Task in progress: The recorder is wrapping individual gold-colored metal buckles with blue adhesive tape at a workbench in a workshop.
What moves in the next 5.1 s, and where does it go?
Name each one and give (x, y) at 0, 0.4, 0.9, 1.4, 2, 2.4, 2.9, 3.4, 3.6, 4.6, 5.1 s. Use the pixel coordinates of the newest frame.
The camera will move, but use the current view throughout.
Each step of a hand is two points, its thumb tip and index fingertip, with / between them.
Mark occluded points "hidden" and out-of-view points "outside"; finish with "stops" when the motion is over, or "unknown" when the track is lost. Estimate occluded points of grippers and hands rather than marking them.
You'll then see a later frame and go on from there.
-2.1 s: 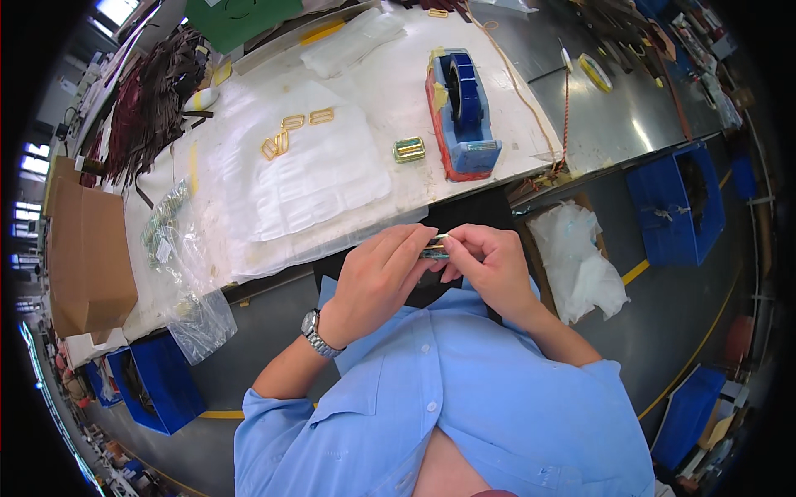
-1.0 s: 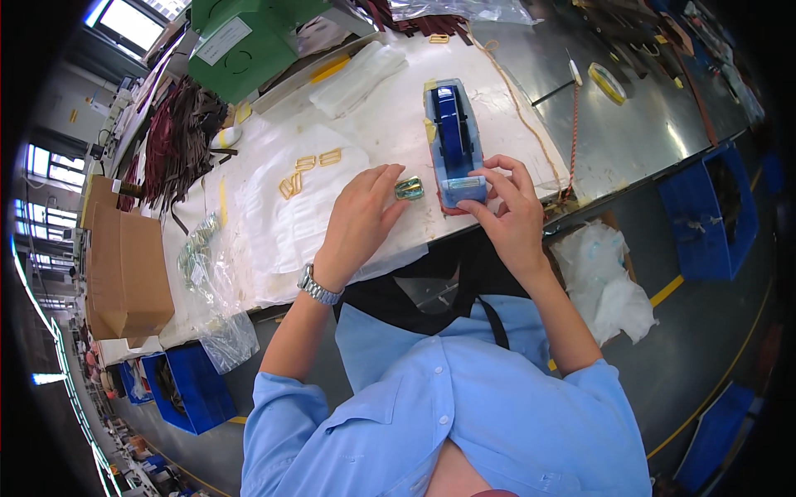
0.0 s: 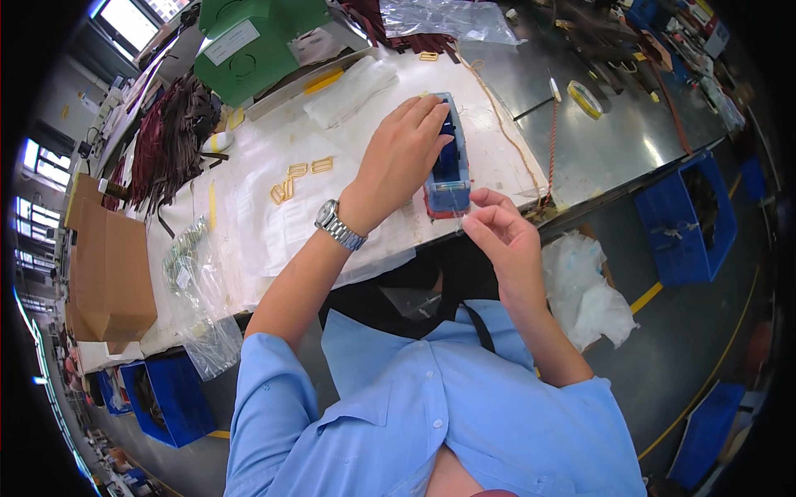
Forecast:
gold metal buckle: (277, 194) (277, 194) (277, 194) (277, 194) (277, 194) (277, 194) (277, 194) (278, 193) (278, 189) (444, 292) (450, 290)
translucent blue tape strip: (455, 209) (454, 259) (450, 255) (453, 258) (456, 258) (457, 256) (454, 258) (461, 257) (454, 260) (449, 255) (450, 248)
left hand: (445, 136)/(449, 107) (451, 132)/(449, 98) (438, 291)/(437, 293) (450, 305)/(450, 313) (452, 306)/(451, 311) (451, 308)/(448, 312) (449, 308)/(448, 313) (274, 200)/(277, 188) (268, 194)/(270, 185) (443, 289)/(444, 293) (450, 287)/(450, 291)
right hand: (467, 222)/(464, 223) (460, 305)/(460, 306) (453, 301)/(452, 301) (459, 302)/(456, 299) (461, 296)/(455, 297) (462, 296)/(458, 298) (454, 300)/(450, 299) (462, 291)/(461, 294) (459, 293)/(458, 296) (457, 303)/(454, 298) (458, 305)/(456, 293)

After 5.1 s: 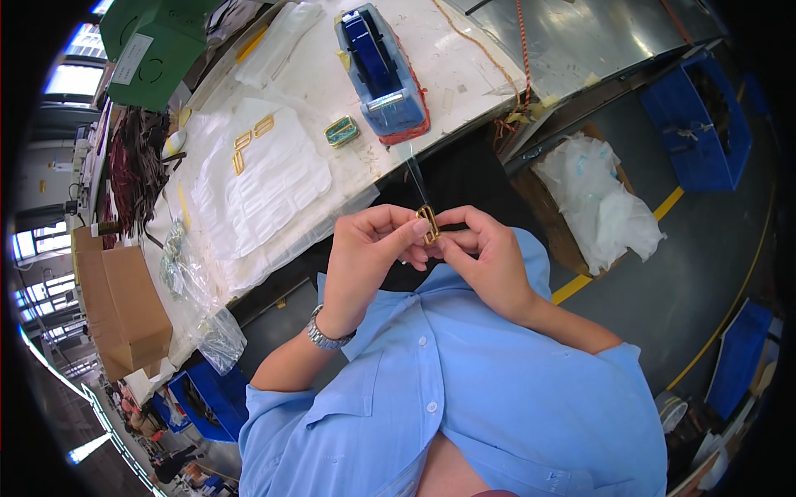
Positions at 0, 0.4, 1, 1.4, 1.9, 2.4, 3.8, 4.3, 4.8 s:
gold metal buckle: (428, 225) (429, 221) (435, 221) (432, 222) (426, 220) (421, 208) (410, 177) (407, 170) (407, 158)
translucent blue tape strip: (415, 176) (415, 174) (416, 169) (415, 171) (413, 174) (405, 158) (405, 152) hidden hidden
left hand: (423, 222)/(426, 227) (426, 215)/(428, 223) (435, 217)/(439, 208) (426, 214)/(433, 210) (416, 209)/(431, 213) (411, 190)/(426, 210) (414, 182)/(416, 192) (402, 159)/(401, 181) (395, 157)/(394, 173)
right hand: (441, 241)/(437, 227) (445, 221)/(439, 223) (444, 219)/(438, 223) (439, 240)/(440, 232) (445, 244)/(440, 195) (419, 235)/(414, 175) (415, 211)/(411, 186) (405, 193)/(398, 142) (400, 182)/(397, 147)

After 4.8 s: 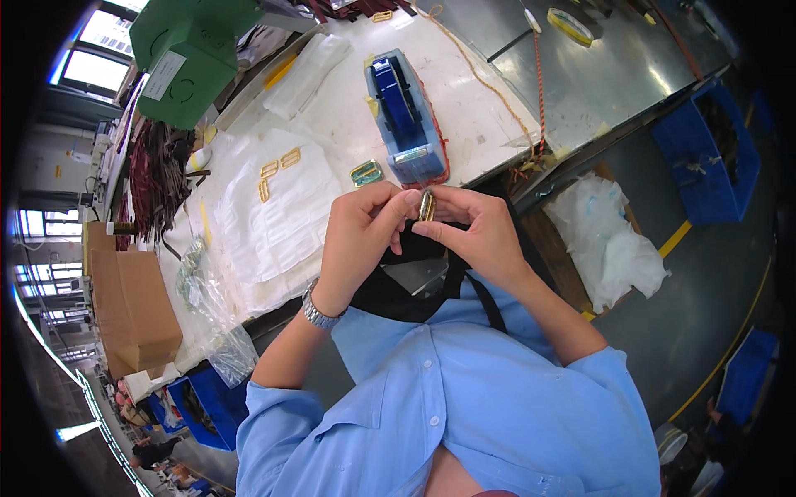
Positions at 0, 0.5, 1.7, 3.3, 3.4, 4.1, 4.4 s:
gold metal buckle: (427, 206) (423, 197) (440, 257) hidden hidden (366, 172) (366, 172)
left hand: (416, 204)/(413, 217) (418, 217)/(421, 209) (427, 267)/(428, 251) (395, 125)/(399, 98) (396, 120)/(399, 94) (304, 103)/(302, 88) (267, 184)/(262, 187)
right hand: (419, 228)/(418, 194) (420, 207)/(417, 199) (446, 276)/(437, 236) (417, 139)/(421, 145) (417, 140)/(421, 145) (457, 264)/(455, 263) (454, 276)/(449, 273)

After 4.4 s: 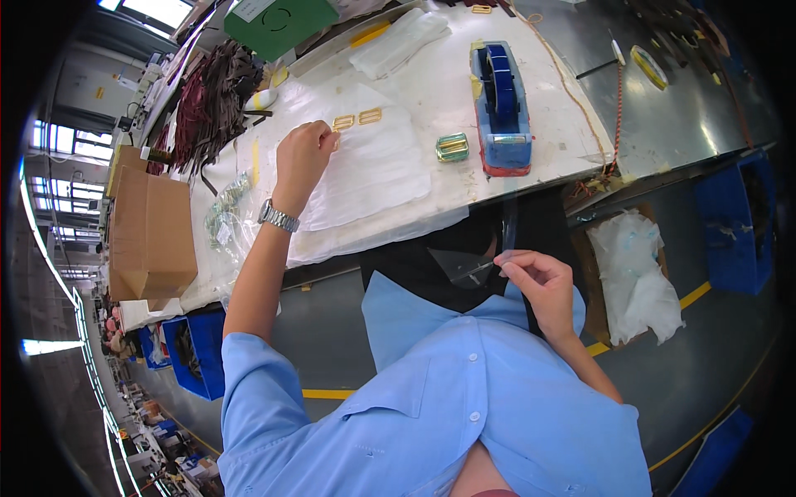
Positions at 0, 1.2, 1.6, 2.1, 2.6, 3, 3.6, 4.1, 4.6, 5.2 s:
gold metal buckle: (333, 140) (490, 258) (495, 256) (494, 256) (495, 255) (497, 252) (503, 240) (505, 233) (501, 215) (497, 203)
translucent blue tape strip: (510, 220) (497, 213) (499, 211) (498, 210) (499, 208) (501, 197) (504, 197) (505, 198) (503, 185) hidden
left hand: (335, 136)/(328, 138) (484, 260)/(491, 256) (495, 253)/(499, 252) (496, 255)/(500, 247) (491, 245)/(500, 241) (492, 233)/(502, 244) (500, 221)/(505, 242) (499, 248)/(502, 238) (499, 212)/(498, 219) (496, 193)/(487, 206)
right hand: (508, 267)/(504, 264) (500, 273)/(490, 257) (504, 269)/(490, 255) (508, 262)/(489, 263) (497, 292)/(490, 276) (492, 277)/(500, 218) (493, 258)/(503, 219) (501, 244)/(494, 224) (500, 242)/(492, 220) (492, 225)/(501, 175)

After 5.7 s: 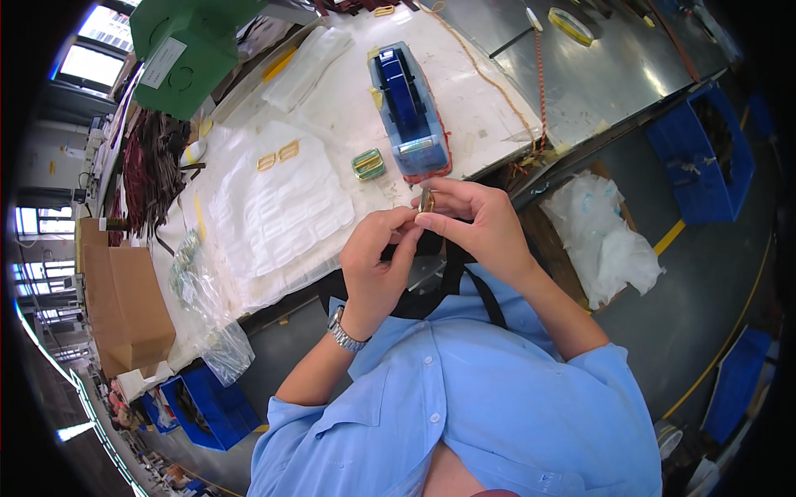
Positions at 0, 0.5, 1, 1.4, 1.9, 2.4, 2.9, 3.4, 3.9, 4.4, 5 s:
gold metal buckle: (427, 203) (424, 181) (418, 169) (439, 199) (422, 258) (398, 296) (433, 289) (395, 224) (369, 160) (366, 152) (362, 152)
left hand: (415, 228)/(413, 214) (422, 199)/(423, 191) (419, 174)/(424, 188) (440, 196)/(443, 213) (417, 267)/(431, 267) (386, 293)/(389, 278) (420, 283)/(417, 275) (392, 245)/(392, 215) (369, 180)/(362, 149) (371, 169)/(366, 141) (371, 162)/(362, 125)
right hand: (423, 221)/(423, 183) (425, 186)/(420, 174) (429, 179)/(420, 166) (444, 214)/(435, 207) (433, 276)/(423, 245) (411, 307)/(394, 280) (441, 303)/(429, 274) (427, 257)/(415, 201) (456, 219)/(452, 186) (460, 214)/(454, 189) (424, 133)/(432, 136)

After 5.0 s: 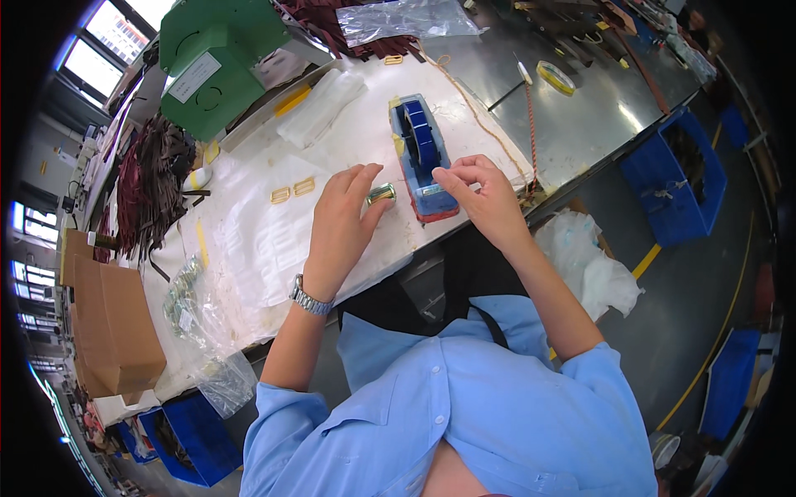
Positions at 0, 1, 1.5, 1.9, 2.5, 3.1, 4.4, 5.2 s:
gold metal buckle: (281, 195) (281, 195) (281, 195) (281, 195) (281, 195) (281, 195) hidden (427, 288)
left hand: (386, 202)/(380, 167) (382, 200)/(377, 173) (376, 194)/(373, 177) (371, 189)/(370, 182) (381, 203)/(376, 174) (385, 179)/(385, 148) (297, 184)/(298, 182) (427, 297)/(431, 294)
right hand: (437, 177)/(441, 180) (428, 181)/(433, 181) (430, 182)/(433, 180) (430, 182)/(433, 181) (428, 181)/(432, 179) (426, 179)/(432, 178) (454, 292)/(451, 297) (451, 298)/(442, 294)

